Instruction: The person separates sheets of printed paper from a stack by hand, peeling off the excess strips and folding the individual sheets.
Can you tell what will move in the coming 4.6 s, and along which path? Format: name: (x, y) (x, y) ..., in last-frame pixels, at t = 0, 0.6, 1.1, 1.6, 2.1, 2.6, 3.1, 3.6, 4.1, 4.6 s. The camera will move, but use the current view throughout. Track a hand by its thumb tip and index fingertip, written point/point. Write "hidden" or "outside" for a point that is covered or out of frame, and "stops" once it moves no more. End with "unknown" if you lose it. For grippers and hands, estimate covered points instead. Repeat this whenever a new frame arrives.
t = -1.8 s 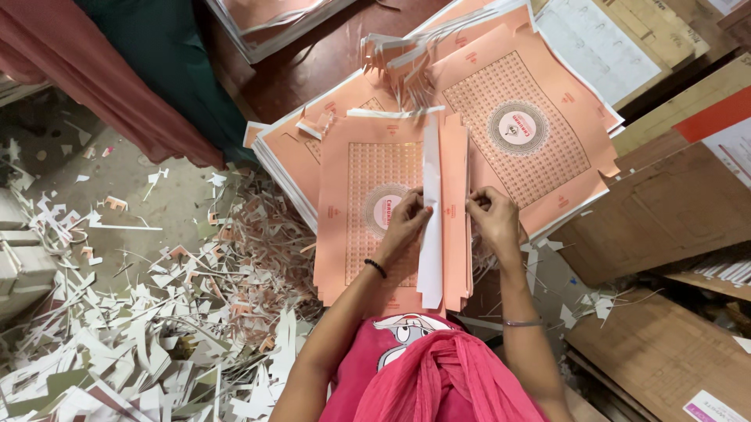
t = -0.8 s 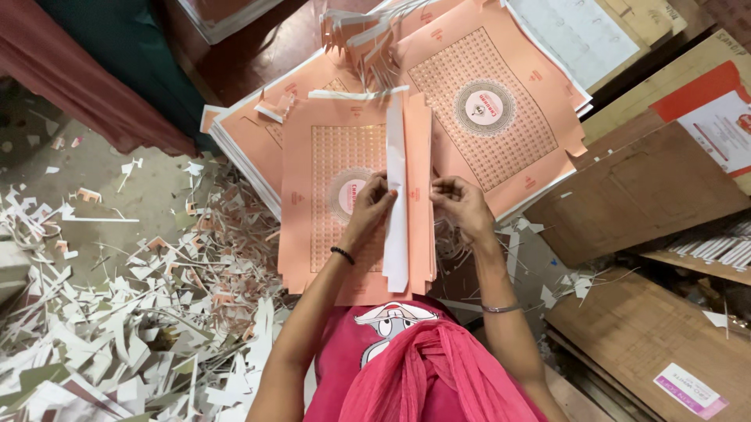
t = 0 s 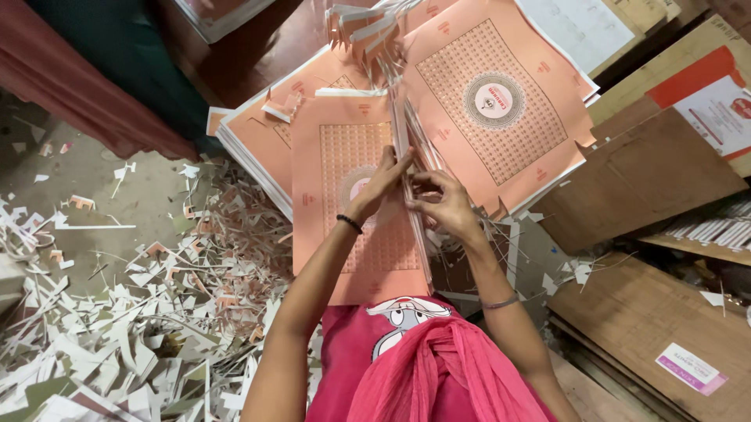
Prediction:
stack of peach printed sheets: (361, 197) (357, 193) (361, 195) (359, 191) (359, 191) (360, 190) (362, 191) (361, 187) (351, 191) (348, 189)
bunch of thin paper trim strips: (429, 152) (429, 152) (440, 185) (453, 199) (453, 199) (453, 199) (453, 199) (453, 191) (451, 200) (438, 177)
left hand: (414, 154)/(403, 151) (412, 164)/(406, 155) (421, 175)/(420, 174) (414, 177)/(418, 173) (416, 175)/(419, 169) (417, 174)/(422, 166) (417, 177)/(424, 167) (418, 179)/(426, 168) (410, 170)/(423, 165) (408, 164)/(418, 164)
right hand: (409, 203)/(411, 180) (427, 192)/(426, 183) (432, 208)/(435, 197) (434, 243)/(445, 238) (436, 241)/(442, 242) (440, 249)/(445, 247) (447, 247)/(445, 243) (479, 199)/(480, 221) (469, 238)/(474, 226) (417, 196)/(425, 192)

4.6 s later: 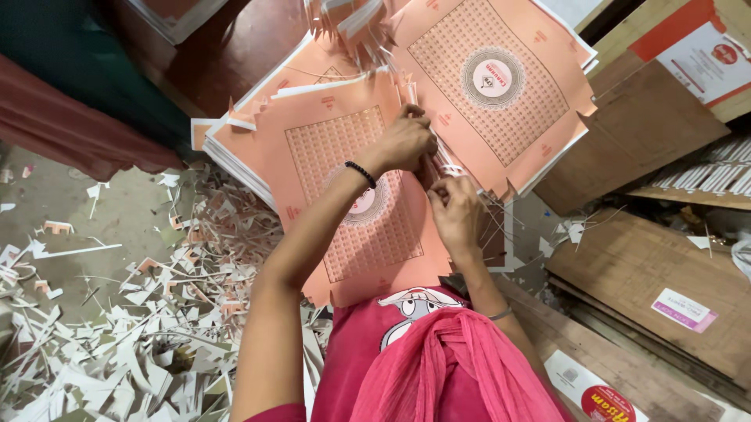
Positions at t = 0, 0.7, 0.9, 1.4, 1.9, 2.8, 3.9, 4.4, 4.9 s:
stack of peach printed sheets: (357, 193) (357, 194) (355, 191) (353, 195) (353, 194) (353, 194) (350, 199) (352, 192) (472, 164)
bunch of thin paper trim strips: (452, 171) (456, 178) (453, 174) (433, 147) (432, 140) (432, 136) (452, 159) stops
left hand: (414, 158)/(425, 157) (416, 159)/(425, 157) (414, 157)/(424, 155) (417, 156)/(421, 149) (417, 155)/(419, 149) (421, 152)/(421, 146) (402, 154)/(386, 117) (291, 224)/(284, 212) (362, 223)/(365, 195)
right hand: (431, 193)/(440, 189) (463, 187)/(465, 187) (451, 182)/(460, 171) (431, 168)/(437, 155) (432, 167)/(438, 158) (433, 163)/(438, 154) (407, 206)/(413, 160) (402, 189)/(396, 155) (607, 136)/(592, 78)

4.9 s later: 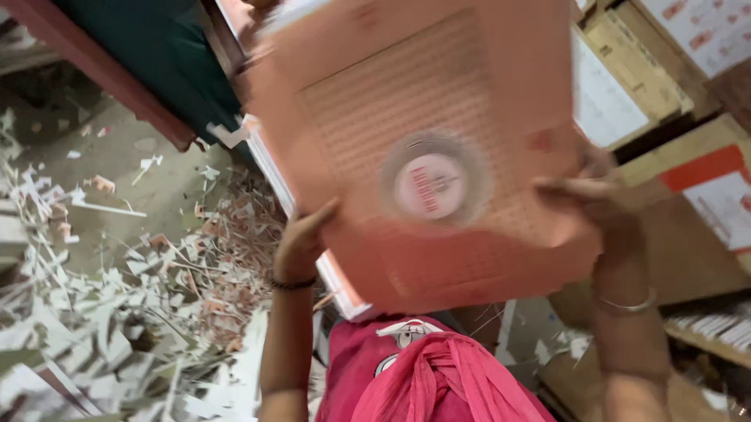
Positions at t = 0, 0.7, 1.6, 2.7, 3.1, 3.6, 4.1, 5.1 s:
stack of peach printed sheets: (429, 178) (483, 137) (490, 171) (507, 209) (500, 193) (519, 134) (451, 145) (405, 138)
left hand: (331, 203)/(342, 184) (438, 148)/(424, 145) (537, 132)/(568, 93) (453, 144)/(429, 115) (443, 146)/(429, 107) (388, 133)/(386, 118) (360, 168)/(343, 150) (312, 164)/(303, 152)
right hand: (534, 181)/(530, 136) (539, 128)/(535, 121) (442, 227)/(433, 220) (574, 261)/(568, 254) (576, 255)/(584, 246) (672, 167)/(696, 147) (534, 126)/(543, 104) (500, 111)/(507, 97)

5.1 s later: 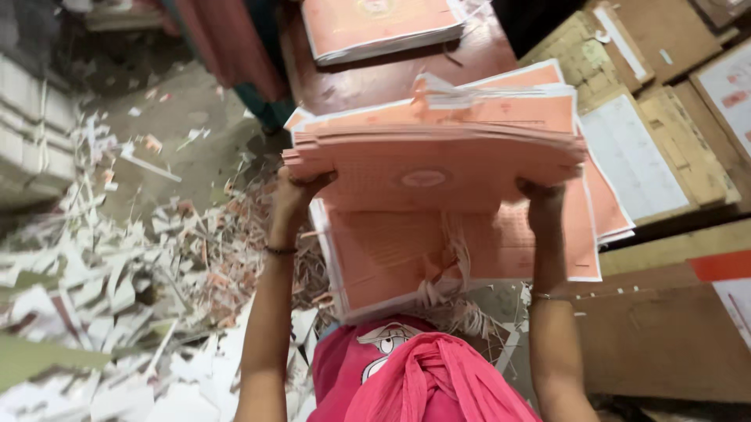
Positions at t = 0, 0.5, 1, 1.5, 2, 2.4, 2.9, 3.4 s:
stack of peach printed sheets: (426, 173) (416, 161) (424, 162) (345, 170) (272, 218) (245, 230) (230, 251) (227, 211)
left hand: (331, 172)/(327, 159) (330, 183)/(324, 173) (331, 199)/(329, 191) (257, 221)/(249, 206) (241, 300)/(238, 290) (225, 321)/(224, 307) (209, 336)/(209, 329) (211, 298)/(208, 293)
right hand: (526, 174)/(536, 163) (502, 169)/(508, 159) (492, 173)/(498, 159) (455, 181)/(458, 169) (338, 157)/(340, 154) (302, 157)/(306, 152) (270, 176)/(271, 177) (260, 131)/(268, 132)

